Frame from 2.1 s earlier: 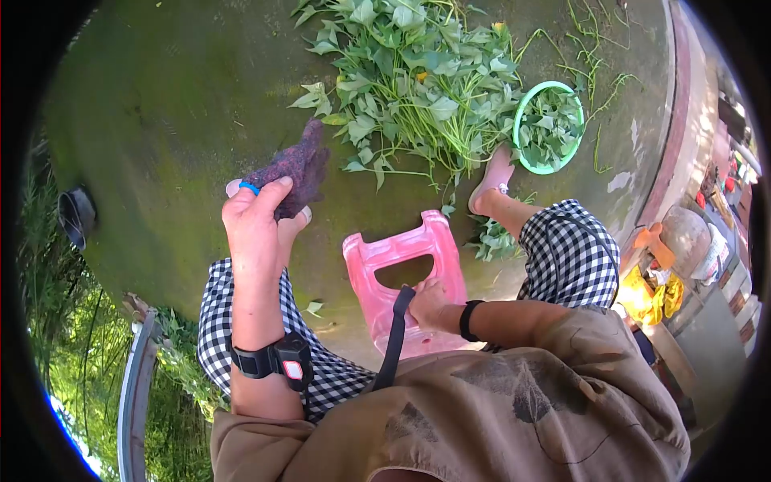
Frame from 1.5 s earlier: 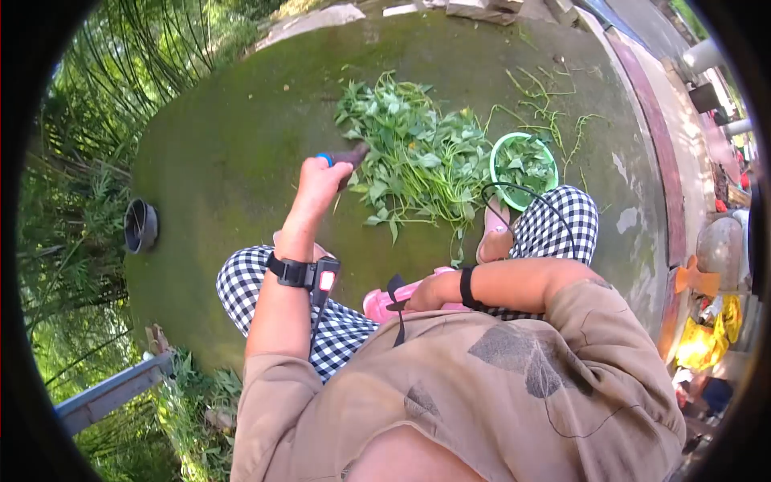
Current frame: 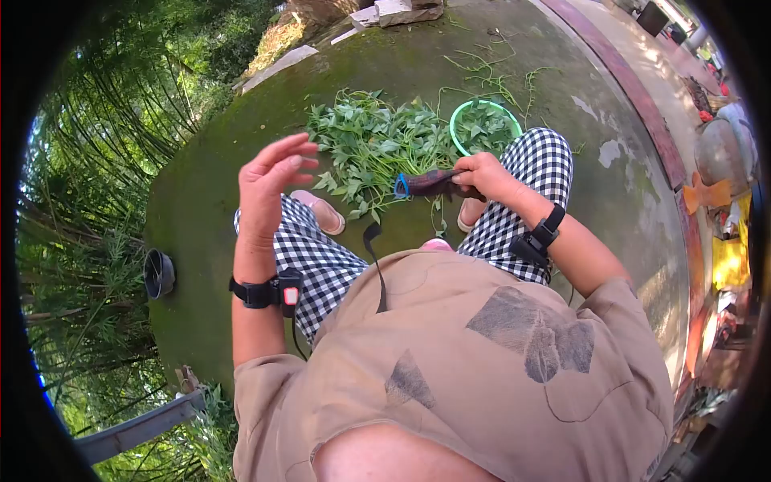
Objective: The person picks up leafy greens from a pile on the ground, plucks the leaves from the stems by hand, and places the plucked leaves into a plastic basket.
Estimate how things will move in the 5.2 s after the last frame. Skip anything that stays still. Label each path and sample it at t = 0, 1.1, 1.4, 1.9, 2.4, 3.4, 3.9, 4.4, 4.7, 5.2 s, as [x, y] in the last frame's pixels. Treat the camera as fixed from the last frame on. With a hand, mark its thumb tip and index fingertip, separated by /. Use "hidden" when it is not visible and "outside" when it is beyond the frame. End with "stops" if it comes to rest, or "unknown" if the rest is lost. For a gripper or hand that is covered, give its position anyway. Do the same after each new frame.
purple cloth with blue clip: [430, 184] [477, 168] [470, 161] stops
long leafy vine stem: hidden hidden hidden [397, 143] [391, 89] [368, 86] [398, 87] [412, 62] [417, 68] [429, 56]
left hand: [297, 158]/[303, 136] [285, 78]/[281, 21] [279, 51]/[279, 5] [250, 31]/[247, 11] [307, 67]/[310, 63] [367, 74]/[377, 79] [400, 94]/[404, 85] [375, 66]/[386, 66] [399, 106]/[410, 105] [402, 143]/[406, 148]
right hand: [455, 182]/[454, 178] [480, 176]/[482, 169] [403, 157]/[410, 153] [403, 152]/[404, 153] [426, 69]/[427, 76] [405, 47]/[405, 46] [391, 74]/[400, 78] [425, 19]/[419, 23] [429, 21]/[420, 25] [451, 11]/[442, 12]

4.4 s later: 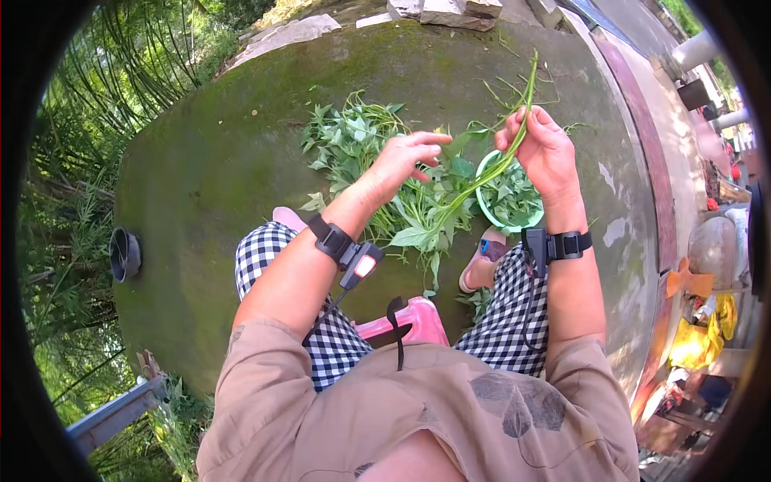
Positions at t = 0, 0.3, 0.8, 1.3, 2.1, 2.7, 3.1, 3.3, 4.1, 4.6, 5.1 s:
long leafy vine stem: [492, 172] [492, 177] [506, 148] [504, 173] [456, 184] [460, 185] [452, 184] [451, 184] [450, 185] [450, 195] [489, 178]
thin green leaf stalk: hidden hidden hidden hidden hidden hidden hidden hidden hidden [428, 161] [351, 104]
left hand: [437, 146]/[447, 141] [447, 204]/[456, 195] [434, 242]/[435, 242] [393, 208]/[411, 199] [418, 127]/[424, 130] [366, 100]/[374, 102] [435, 155]/[435, 153] [440, 157]/[440, 159] [432, 165]/[430, 170] [425, 144]/[431, 148] [316, 98]/[320, 94]
right hand: [534, 116]/[523, 118] [534, 115]/[520, 115] [558, 100]/[547, 96] [521, 114]/[508, 113] [446, 147]/[443, 153] [464, 147]/[464, 152] [455, 149]/[456, 153] [449, 154]/[454, 159] [440, 171]/[448, 169] [449, 183]/[456, 186] [522, 147]/[520, 147]

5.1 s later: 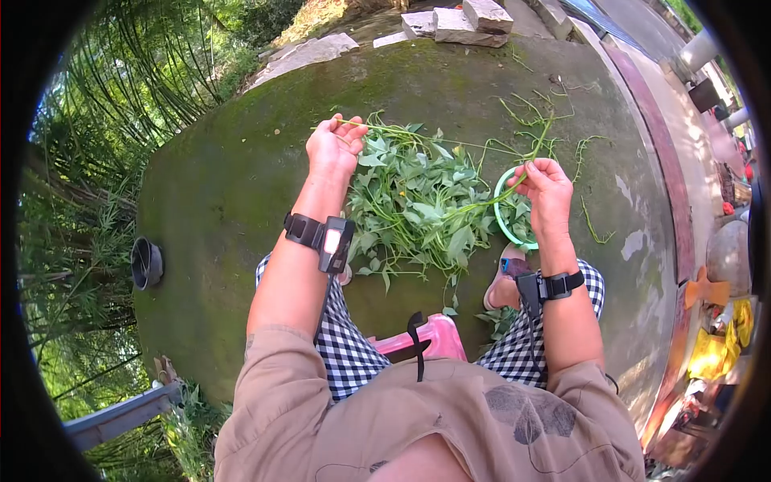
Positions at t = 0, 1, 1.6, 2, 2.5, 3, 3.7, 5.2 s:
long leafy vine stem: [500, 195] [493, 205] [495, 209] [487, 212] [501, 224] [492, 218] [507, 218] [484, 248]
thin green leaf stalk: [367, 127] [446, 167] [462, 204] [452, 184] [374, 152] [457, 197] hidden hidden
left hand: [334, 121]/[339, 116] [424, 148]/[435, 150] [463, 210]/[461, 203] [458, 186]/[458, 191] [375, 131]/[381, 128] [467, 210]/[468, 208] [470, 219]/[466, 222] [447, 205]/[449, 210]
right hand: [531, 163]/[529, 163] [470, 201]/[469, 200] [475, 213]/[478, 211] [464, 212]/[469, 212] [481, 221]/[484, 220] [473, 223]/[476, 221] [486, 210]/[489, 209] [463, 245]/[466, 248]

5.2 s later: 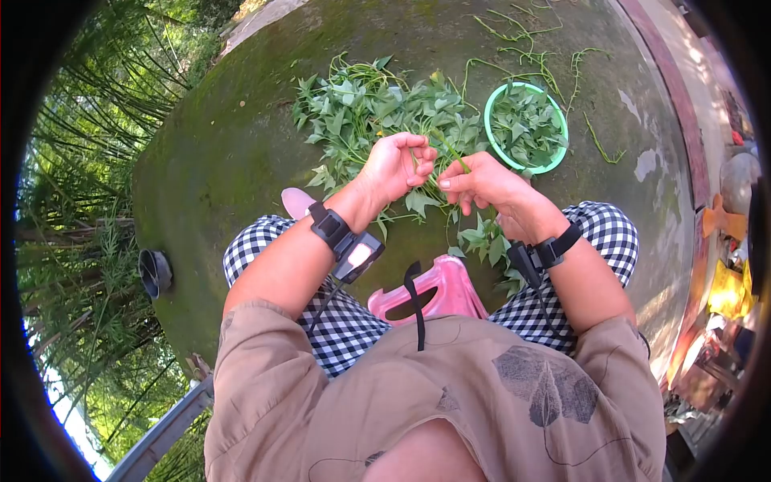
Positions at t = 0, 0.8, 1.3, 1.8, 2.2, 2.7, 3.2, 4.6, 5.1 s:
long leafy vine stem: [472, 183] [555, 167] [509, 238] [554, 236] [524, 227] [524, 215] [498, 204] [507, 206] [589, 191]
left hand: [419, 138]/[422, 144] [435, 210]/[432, 216] [483, 252]/[482, 258] [415, 240]/[423, 229] [461, 242]/[459, 230] [474, 234]/[474, 235] [472, 209]/[470, 209] [483, 198]/[478, 198] [430, 235]/[437, 224]
right hand: [445, 183]/[450, 186] [547, 129]/[556, 138] [479, 236]/[484, 237] [535, 218]/[538, 221] [493, 221]/[503, 220] [500, 213]/[508, 203] [490, 210]/[493, 203] [483, 208]/[489, 203] [589, 153]/[591, 145]

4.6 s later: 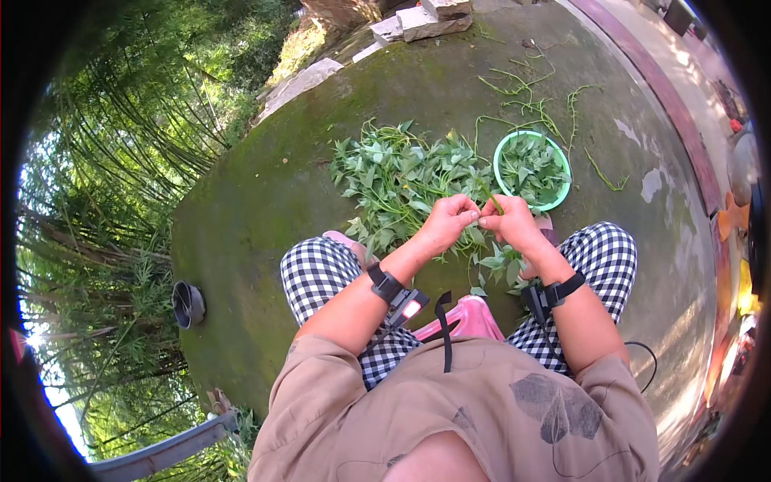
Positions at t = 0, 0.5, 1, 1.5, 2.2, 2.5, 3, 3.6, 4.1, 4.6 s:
long leafy vine stem: [500, 219] [569, 197] [560, 206] [486, 226] [505, 191] [491, 195] [483, 212] [473, 226] [487, 214] [514, 225]
left hand: [479, 214]/[476, 216] [446, 260]/[451, 252] [451, 217]/[465, 230] [451, 187]/[484, 205] [489, 228]/[488, 211] [481, 214]/[477, 204] [478, 213]/[479, 216] [466, 209]/[467, 216] [382, 159]/[389, 160] [382, 162]/[390, 162]
right hand: [481, 223]/[486, 219] [561, 165]/[563, 159] [547, 183]/[550, 185] [469, 236]/[477, 232] [509, 167]/[493, 181] [492, 168]/[474, 184] [482, 192]/[488, 198] [474, 196]/[477, 203] [506, 186]/[502, 192] [517, 180]/[515, 186]

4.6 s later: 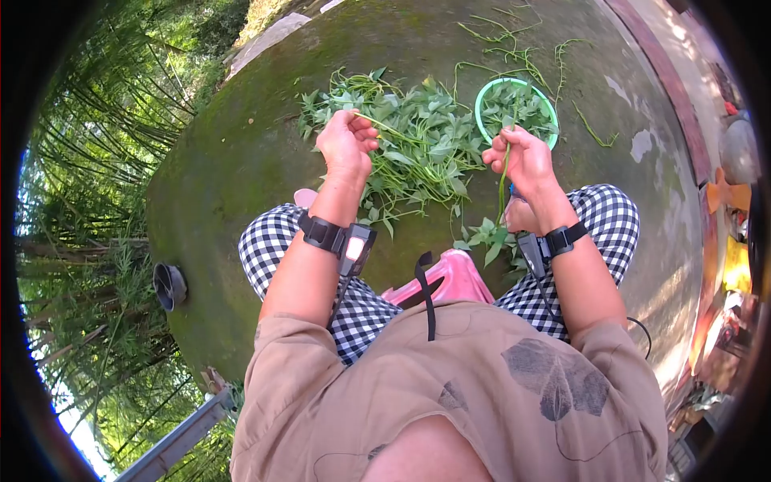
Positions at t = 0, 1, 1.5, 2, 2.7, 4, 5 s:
long leafy vine stem: [504, 181] [491, 170] [488, 162] [485, 171] [490, 174] [527, 145] [491, 159]
thin green leaf stalk: [385, 128] [436, 148] [446, 159] [424, 140] [450, 158] hidden hidden
left hand: [348, 112]/[357, 112] [432, 161]/[432, 156] [434, 161]/[429, 156] [410, 122]/[412, 124] [439, 158]/[443, 157] [413, 193]/[412, 196] [456, 168]/[453, 170]
right hand: [507, 130]/[505, 136] [467, 176]/[472, 176] [467, 170]/[471, 166] [462, 178]/[467, 176] [468, 173]/[469, 172] [508, 128]/[509, 128] [472, 148]/[472, 146]

